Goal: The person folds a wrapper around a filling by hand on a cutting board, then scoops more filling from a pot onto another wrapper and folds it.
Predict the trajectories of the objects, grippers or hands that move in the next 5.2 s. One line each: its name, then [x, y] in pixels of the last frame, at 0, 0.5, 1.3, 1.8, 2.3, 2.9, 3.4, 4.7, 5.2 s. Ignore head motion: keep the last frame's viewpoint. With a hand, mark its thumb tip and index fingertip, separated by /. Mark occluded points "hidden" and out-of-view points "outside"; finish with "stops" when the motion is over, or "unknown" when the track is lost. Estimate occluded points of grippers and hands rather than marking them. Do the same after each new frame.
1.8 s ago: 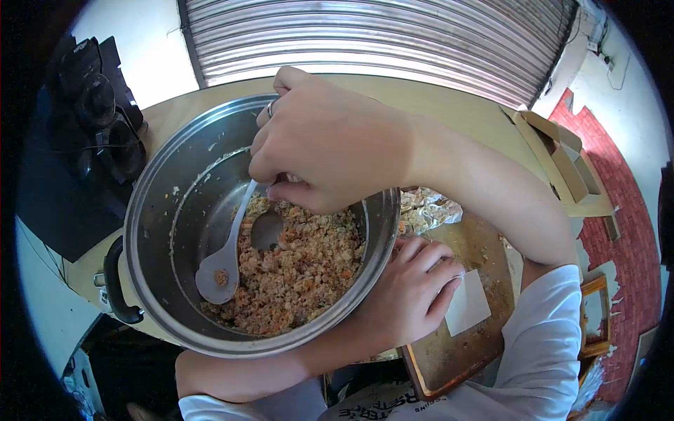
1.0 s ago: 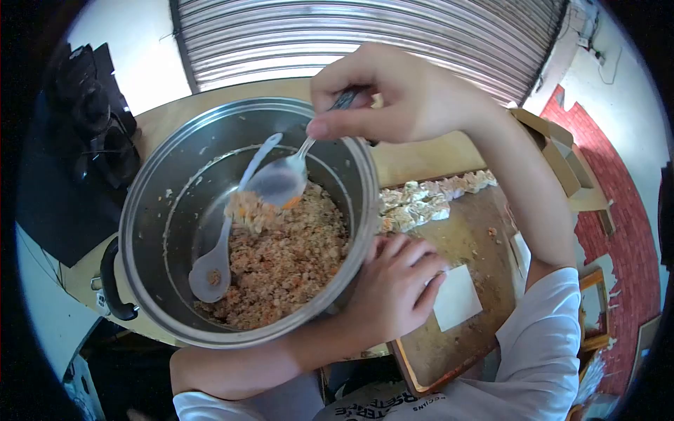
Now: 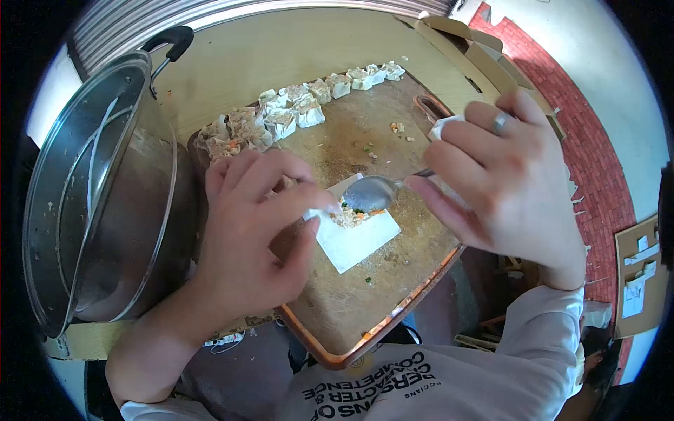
metal spoon: [398, 184] [417, 185] [396, 195] [392, 200] [387, 178] [391, 157] [419, 188] [120, 138] [109, 145]
left hand: [299, 224]/[322, 211] [295, 220]/[307, 206] [302, 231]/[310, 172] stops
right hand: [426, 188]/[441, 170] [451, 181]/[476, 170] [428, 189]/[447, 179] [425, 187]/[440, 181] [410, 164]/[432, 153] [413, 142]/[434, 133] [452, 183]/[467, 183] [131, 109]/[130, 89] [112, 109]/[123, 94]

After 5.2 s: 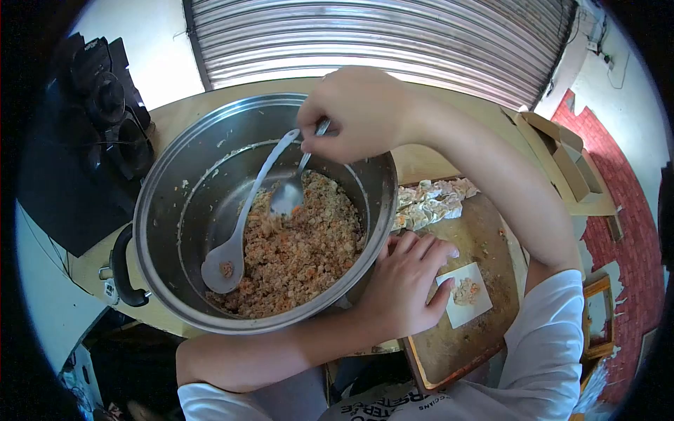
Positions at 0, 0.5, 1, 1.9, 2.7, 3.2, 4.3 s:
metal spoon: [299, 174] [476, 163] [507, 272] [516, 293] [510, 317] [511, 325] [508, 319]
left hand: [445, 281]/[452, 251] [438, 281]/[450, 257] [440, 286]/[467, 277] [436, 281]/[457, 271] [431, 295]/[461, 258] stops
right hand: [315, 147]/[323, 137] [506, 149]/[502, 150] [532, 264]/[538, 254] [565, 312]/[556, 301] [544, 336]/[545, 321] [545, 347]/[544, 333] [538, 351]/[540, 334]

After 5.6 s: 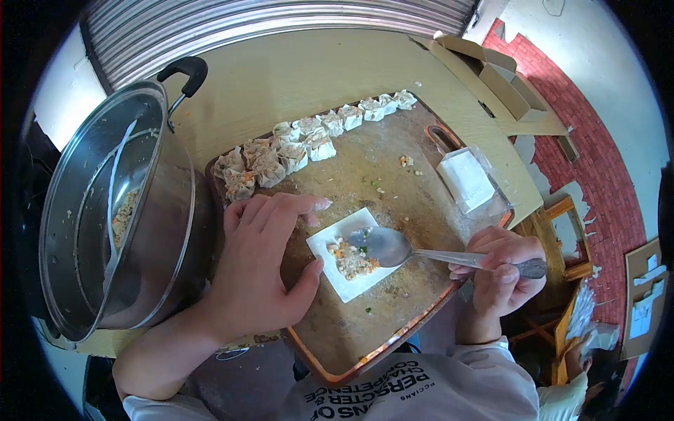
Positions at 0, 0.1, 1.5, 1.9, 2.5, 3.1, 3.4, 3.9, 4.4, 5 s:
metal spoon: [430, 254] [424, 258] [452, 246] [457, 235] [455, 238] [438, 242] [434, 240] [427, 253] [432, 262] [434, 268]
left hand: [307, 266]/[320, 206] [306, 266]/[319, 205] [302, 255]/[317, 202] [299, 245]/[316, 199] [301, 246]/[314, 200] [293, 239]/[289, 199] [280, 228]/[271, 192] [302, 258]/[305, 232] [312, 257]/[319, 233] [301, 240]/[300, 215]
right hand: [489, 275]/[487, 261] [493, 278]/[489, 264] [535, 268]/[517, 257] [530, 259]/[509, 250] [523, 264]/[503, 255] [504, 255]/[491, 249] [506, 255]/[491, 249] [482, 286]/[473, 271] [484, 279]/[485, 265] [468, 283]/[475, 269]

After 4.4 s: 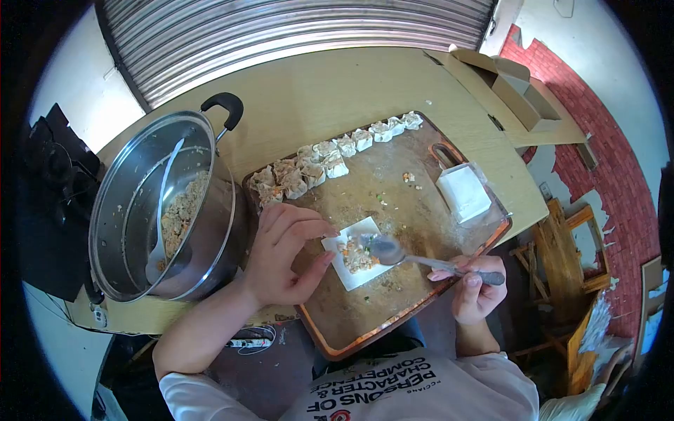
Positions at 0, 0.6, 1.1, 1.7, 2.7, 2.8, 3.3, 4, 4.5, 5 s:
metal spoon: [419, 260] [414, 263] [180, 166] [193, 203] hidden hidden hidden hidden hidden hidden
left hand: [323, 251]/[327, 232] [315, 238]/[314, 219] [312, 233]/[316, 210] [317, 237]/[318, 216] [316, 235]/[319, 219] [316, 238]/[321, 219] [318, 241]/[324, 220] [320, 243]/[325, 222] [319, 243]/[323, 222] [319, 246]/[327, 227]
right hand: [463, 277]/[466, 266] [442, 277]/[449, 266] [201, 139]/[199, 136] [334, 162]/[328, 150] [375, 220]/[375, 215] [371, 226]/[373, 220] [372, 253]/[364, 243] [391, 249]/[368, 244] [384, 268]/[364, 261] [362, 291]/[360, 284]

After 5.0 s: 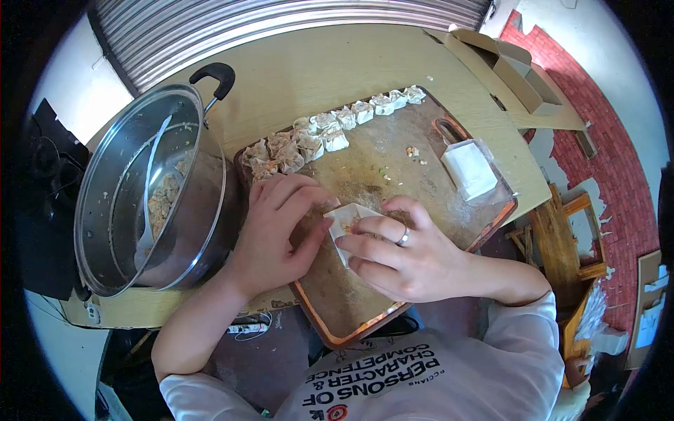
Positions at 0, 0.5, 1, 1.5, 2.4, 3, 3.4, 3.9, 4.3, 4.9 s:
white square dumpling wrapper: [353, 232] [348, 230] [356, 226] [360, 228] [371, 229] [370, 230] [360, 227] [359, 226] [358, 226] [356, 232]
left hand: [320, 224]/[329, 202] [320, 227]/[327, 207] [329, 252]/[357, 240] [327, 255]/[358, 240] [335, 261]/[362, 241] [335, 259]/[355, 238] [333, 258]/[354, 239] [333, 259]/[356, 242] [334, 256]/[354, 239] [299, 199]/[306, 179]
right hand: [367, 272]/[366, 265] [365, 264]/[362, 256] [372, 233]/[376, 228] [395, 242]/[380, 232] [410, 233]/[394, 216] [409, 248]/[404, 243] [378, 229]/[379, 222] [372, 225]/[367, 203] [367, 221]/[356, 195] [331, 223]/[325, 210]

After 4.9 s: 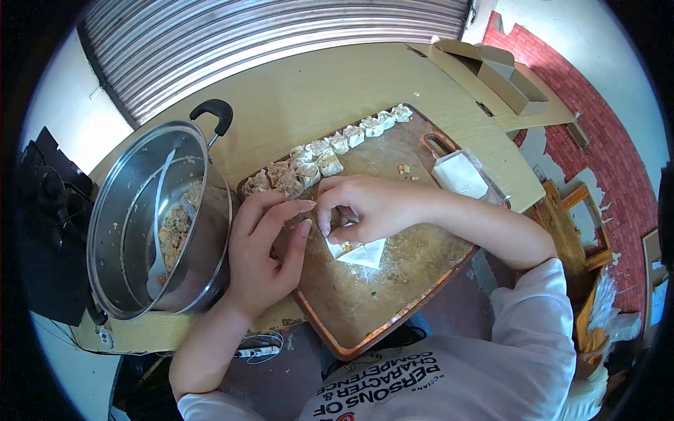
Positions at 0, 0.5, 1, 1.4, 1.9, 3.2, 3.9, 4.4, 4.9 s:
left hand: [300, 224]/[304, 205] [305, 227]/[309, 211] [326, 258]/[339, 243] [329, 259]/[348, 241] [335, 262]/[353, 240] [337, 268]/[351, 243] [346, 277]/[356, 237] [346, 281]/[358, 245] [334, 272]/[342, 239]
right hand: [332, 244]/[325, 231] [340, 241]/[332, 235] [365, 238]/[359, 234] [378, 235]/[373, 227] [388, 273]/[381, 249] [392, 273]/[384, 254] [389, 273]/[385, 254] [391, 273]/[384, 254] [400, 248]/[399, 226]

